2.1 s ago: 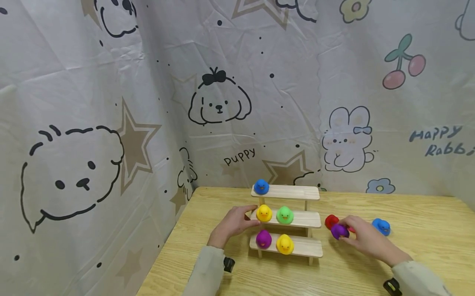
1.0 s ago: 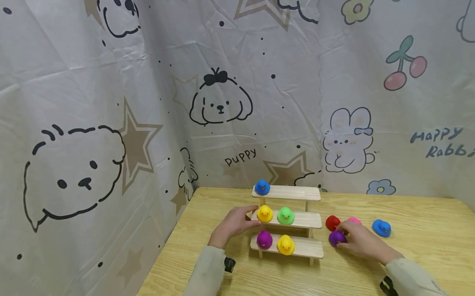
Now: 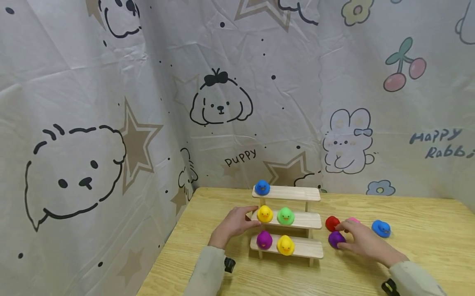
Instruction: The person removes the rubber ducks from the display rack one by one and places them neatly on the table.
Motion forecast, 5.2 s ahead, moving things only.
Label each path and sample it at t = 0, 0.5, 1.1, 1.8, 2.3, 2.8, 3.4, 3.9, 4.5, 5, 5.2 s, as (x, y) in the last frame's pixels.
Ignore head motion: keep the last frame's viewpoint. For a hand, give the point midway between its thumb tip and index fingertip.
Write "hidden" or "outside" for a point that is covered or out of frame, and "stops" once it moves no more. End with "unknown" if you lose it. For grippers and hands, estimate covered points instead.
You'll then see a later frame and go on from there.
green rubber duck: (286, 216) (286, 216) (286, 216) (286, 216) (286, 216) (286, 216) (286, 217) (289, 217) (314, 215) (334, 217) (340, 217)
right hand: (332, 236) (330, 228) (319, 222) (301, 216) (291, 212) (285, 213) (282, 215) (285, 215) (309, 213) (330, 214) (336, 215)

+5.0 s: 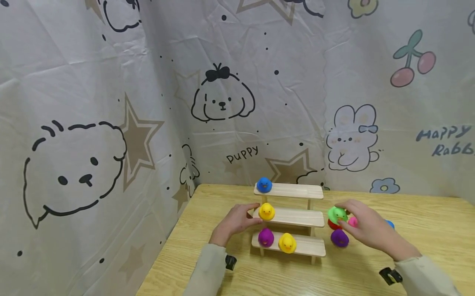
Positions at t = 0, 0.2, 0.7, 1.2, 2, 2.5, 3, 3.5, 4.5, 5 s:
green rubber duck: (337, 215) (343, 216) (356, 222) (364, 227) (365, 239) (364, 241) stops
right hand: (333, 213) (339, 214) (351, 218) (358, 226) (360, 238) (357, 239) (357, 240) (358, 238) (336, 234) (315, 232)

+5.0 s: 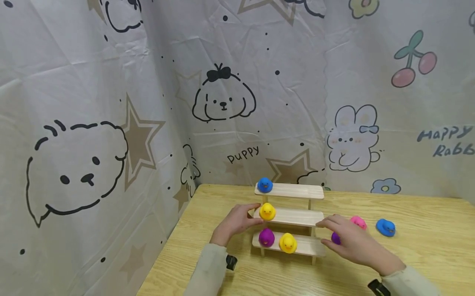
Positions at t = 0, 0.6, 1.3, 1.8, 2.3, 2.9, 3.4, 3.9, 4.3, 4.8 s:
yellow rubber duck: (288, 243) (288, 243) (288, 244) (296, 245) (328, 241) (373, 236) (383, 236) (394, 239) (398, 243) (397, 247)
right hand: (316, 232) (293, 237) (283, 243) (291, 243) (322, 240) (367, 235) (378, 236) (389, 239) (391, 242) (388, 245)

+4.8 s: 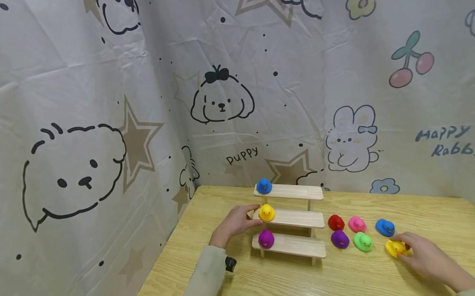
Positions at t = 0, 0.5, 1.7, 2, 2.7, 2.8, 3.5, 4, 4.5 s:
right hand: (388, 245) (386, 246) (380, 240) (370, 233) (324, 209) (317, 207) (283, 197) (271, 187) (261, 186)

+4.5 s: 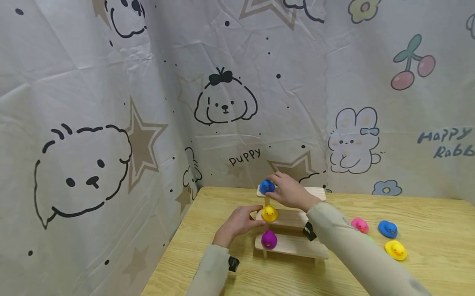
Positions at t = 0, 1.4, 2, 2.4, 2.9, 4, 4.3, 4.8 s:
blue rubber duck: (267, 187) (310, 204) (332, 219) (339, 230) (341, 239) (349, 252) (348, 255) (346, 257)
right hand: (264, 186) (305, 204) (327, 219) (332, 229) (335, 238) (342, 250) (342, 254) (340, 257)

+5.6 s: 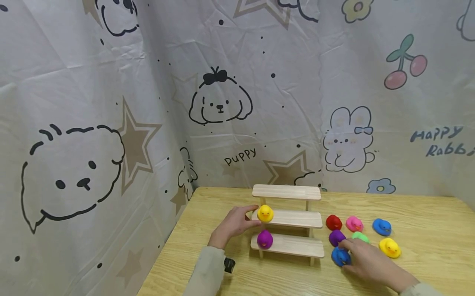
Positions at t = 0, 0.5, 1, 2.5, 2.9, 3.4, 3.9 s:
yellow rubber duck: (265, 214) (265, 214) (265, 214) (265, 214) (265, 213) (265, 213) (275, 215)
right hand: (336, 257) (333, 243) (326, 235) (266, 209) (263, 211) (263, 212) (273, 213)

